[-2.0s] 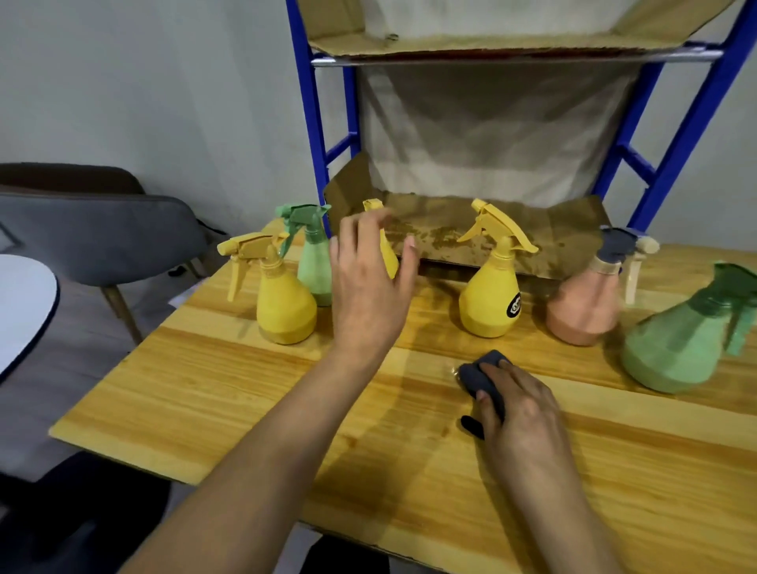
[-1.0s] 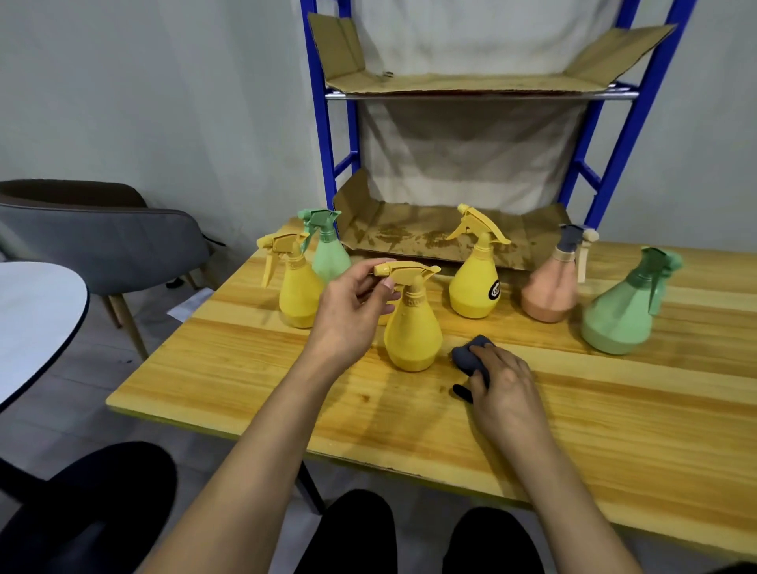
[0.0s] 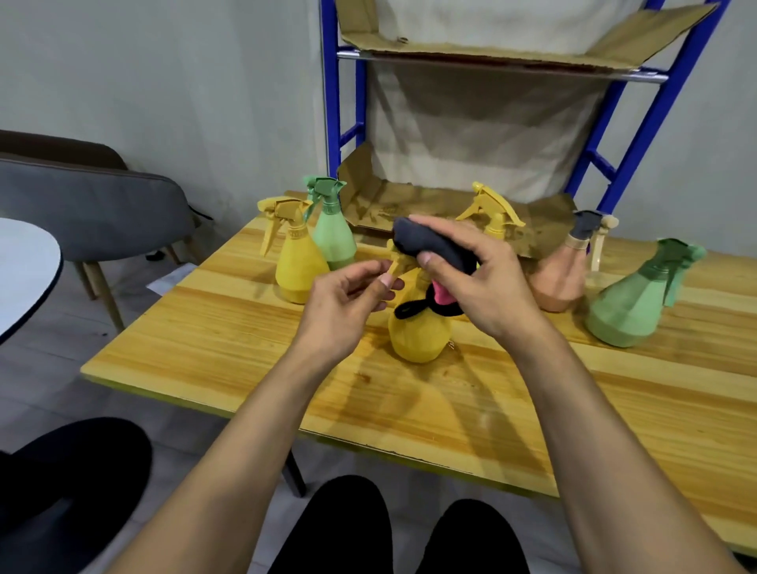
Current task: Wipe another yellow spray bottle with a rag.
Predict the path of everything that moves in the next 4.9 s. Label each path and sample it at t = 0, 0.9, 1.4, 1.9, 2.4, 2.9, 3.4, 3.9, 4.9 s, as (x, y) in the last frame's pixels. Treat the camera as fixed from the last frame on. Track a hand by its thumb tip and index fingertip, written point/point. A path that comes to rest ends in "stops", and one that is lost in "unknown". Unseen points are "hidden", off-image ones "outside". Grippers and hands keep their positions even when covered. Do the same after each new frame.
plain yellow spray bottle: (418, 320) (420, 328) (420, 321) (419, 332) (428, 343) (431, 345) (417, 354) (420, 340) (422, 342)
dark gray and pink rag: (435, 254) (441, 262) (456, 271) (464, 303) (497, 337) (502, 308) (441, 326) (446, 342) (452, 362)
left hand: (387, 275)/(391, 260) (393, 274)/(397, 261) (408, 262)/(419, 232) (435, 274)/(437, 263) (441, 278)/(426, 303) (440, 328)/(434, 303) (416, 330)/(426, 296) (418, 329)/(419, 282) (424, 330)/(420, 286)
right hand: (423, 257)/(416, 220) (429, 255)/(438, 226) (456, 262)/(457, 233) (464, 282)/(455, 254) (500, 318)/(498, 287) (494, 318)/(515, 283) (447, 351)/(446, 313) (457, 348)/(454, 310) (455, 352)/(458, 312)

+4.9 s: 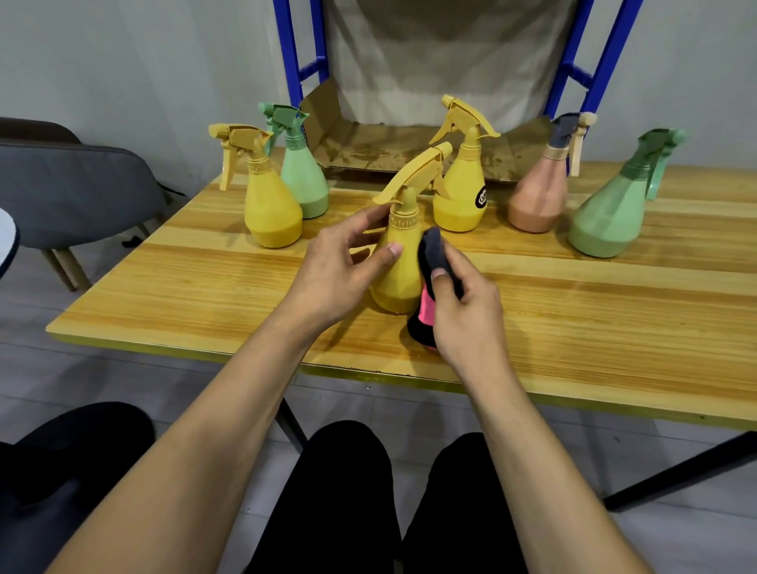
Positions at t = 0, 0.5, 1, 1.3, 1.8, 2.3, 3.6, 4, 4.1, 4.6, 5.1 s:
dark gray and pink rag: (432, 278) (423, 264) (421, 259) (425, 256) (431, 260) (441, 278) (437, 274) (430, 264) (429, 267) (438, 283) (429, 268)
left hand: (400, 246)/(392, 202) (403, 241)/(393, 214) (403, 236)/(397, 222) (413, 233)/(399, 226) (399, 250)/(395, 227) (409, 249)/(396, 221) (421, 256)/(392, 243) (409, 246)/(407, 224) (411, 246)/(409, 223) (404, 237)/(403, 231) (413, 242)/(404, 202)
right hand: (434, 266)/(434, 226) (430, 265)/(434, 219) (430, 266)/(433, 221) (432, 259)/(438, 216) (438, 266)/(441, 225) (446, 273)/(446, 240) (445, 275)/(450, 233) (438, 271)/(445, 229) (438, 275)/(446, 232) (441, 272)/(449, 234) (432, 275)/(440, 234)

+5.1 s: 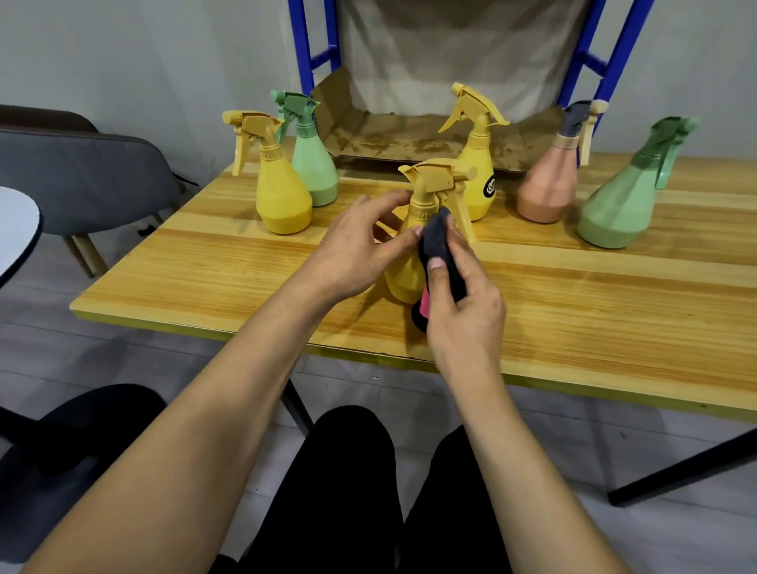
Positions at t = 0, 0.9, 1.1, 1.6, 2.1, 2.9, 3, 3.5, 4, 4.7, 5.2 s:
plain yellow spray bottle: (409, 253) (409, 211) (414, 217) (432, 222) (399, 251) (402, 259) (406, 259) (405, 257) (402, 253) (404, 253) (411, 249)
dark gray and pink rag: (434, 254) (438, 269) (439, 280) (449, 292) (431, 251) (432, 250) (436, 254) (433, 247) (432, 246) (439, 234) (468, 239)
left hand: (419, 229)/(412, 189) (395, 186)/(391, 171) (398, 187)/(393, 166) (412, 189)/(411, 166) (408, 214)/(390, 190) (403, 240)/(402, 218) (405, 238)/(405, 217) (414, 237)/(398, 221) (413, 260)/(396, 223) (427, 266)/(397, 221) (436, 262)/(398, 221)
right hand: (437, 261)/(446, 221) (464, 234)/(456, 216) (469, 233)/(439, 233) (498, 240)/(480, 225) (435, 252)/(438, 221) (436, 255)/(441, 222) (437, 254)/(441, 222) (437, 258)/(442, 219) (433, 255)/(440, 216) (439, 228)/(448, 187) (474, 218)/(486, 181)

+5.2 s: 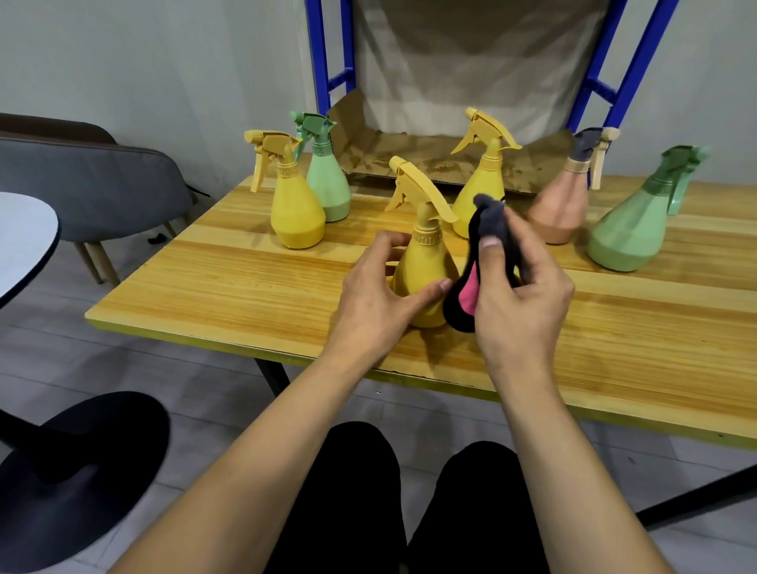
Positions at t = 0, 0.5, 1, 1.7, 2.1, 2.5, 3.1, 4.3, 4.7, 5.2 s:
plain yellow spray bottle: (425, 267) (417, 267) (419, 271) (417, 268) (410, 261) (408, 265) (417, 271) (406, 274) (400, 268) (402, 243)
dark gray and pink rag: (483, 260) (514, 234) (451, 295) (450, 297) (440, 298) (454, 303) (468, 258) (433, 268) (426, 271) (434, 317)
left hand: (449, 281)/(412, 240) (447, 276)/(401, 240) (419, 278)/(411, 242) (414, 280)/(398, 234) (416, 274)/(394, 239) (421, 274)/(398, 224) (424, 266)/(414, 230) (410, 263)/(399, 227) (411, 268)/(397, 230) (402, 242)/(384, 213)
right hand: (489, 239)/(501, 204) (516, 229)/(522, 191) (445, 289)/(455, 253) (449, 302)/(448, 259) (443, 311)/(437, 271) (463, 283)/(462, 243) (450, 252)/(476, 218) (435, 275)/(440, 237) (429, 274)/(434, 237) (442, 267)/(429, 268)

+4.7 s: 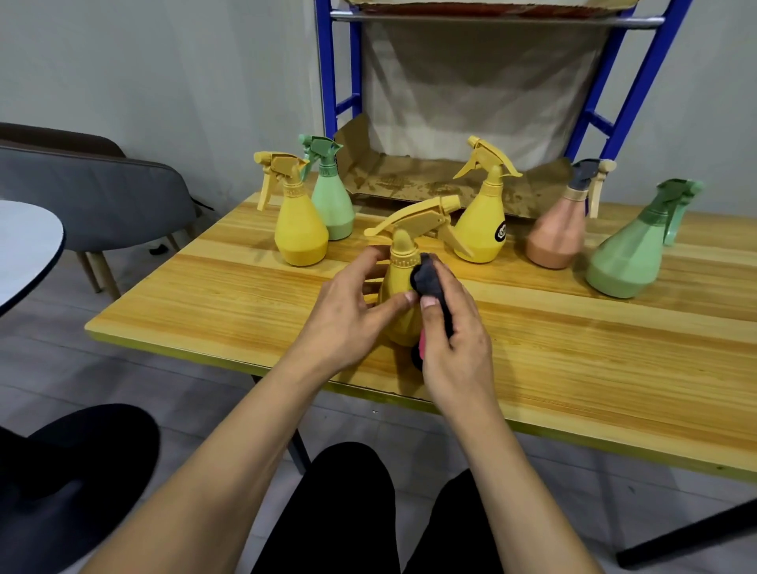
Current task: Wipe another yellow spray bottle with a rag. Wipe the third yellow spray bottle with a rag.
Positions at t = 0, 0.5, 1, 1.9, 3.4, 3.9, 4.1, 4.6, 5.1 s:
plain yellow spray bottle: (402, 291) (413, 282) (408, 288) (449, 190) (430, 168) stops
yellow spray bottle with black sticker: (299, 222) (299, 222) (299, 222) (299, 222) (315, 219) (381, 271) (399, 276) (401, 280) (407, 281)
dark gray and pink rag: (427, 293) (434, 339) (436, 313) (431, 318) (427, 306) (433, 313) (443, 319) (455, 309) (433, 191)
left hand: (412, 290)/(399, 252) (404, 265)/(387, 235) (392, 263)/(370, 234) (431, 213)/(403, 198) (339, 231)/(297, 212) (387, 292)/(361, 235) (412, 295)/(387, 244) (419, 223)/(392, 201) (402, 227)/(404, 208)
right hand: (430, 297)/(435, 260) (443, 290)/(430, 290) (434, 320)/(437, 287) (434, 320)/(427, 294) (430, 310)/(429, 287) (433, 321)/(436, 298) (445, 330)/(446, 306) (463, 310)/(463, 286) (441, 211)/(435, 177)

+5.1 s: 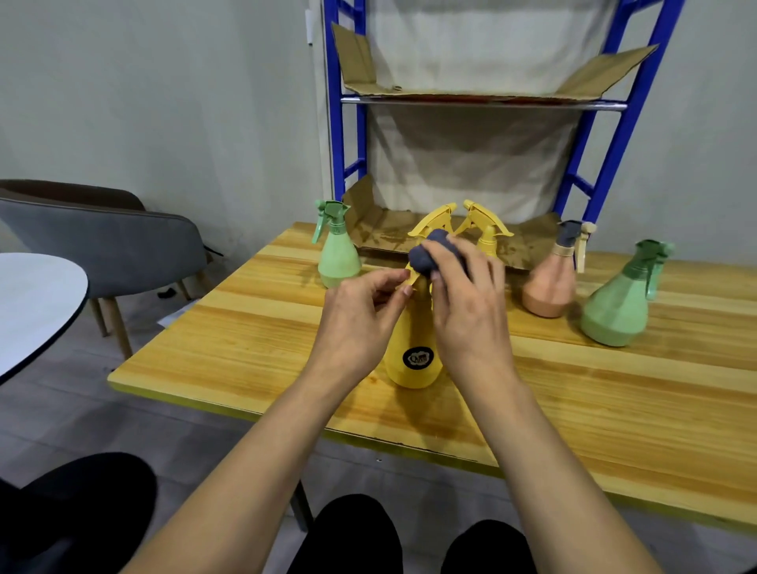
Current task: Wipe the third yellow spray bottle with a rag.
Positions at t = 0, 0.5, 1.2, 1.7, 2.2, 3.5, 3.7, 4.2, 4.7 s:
dark gray and pink rag: (434, 256) (433, 277) (453, 285) (472, 302) (474, 317) (432, 279) (432, 284) (437, 288) (442, 325)
left hand: (407, 287)/(408, 270) (404, 285)/(407, 268) (407, 288)/(408, 270) (402, 287)/(408, 272) (391, 277)/(407, 267) (404, 263)/(408, 258) (406, 264)/(407, 260) (409, 265)/(411, 260) (401, 256)/(408, 254)
right hand: (442, 273)/(436, 243) (430, 306)/(442, 266) (451, 307)/(464, 270) (474, 305)/(473, 281) (475, 317)/(472, 297) (426, 300)/(438, 265) (432, 300)/(445, 266) (432, 305)/(447, 270) (439, 328)/(450, 300)

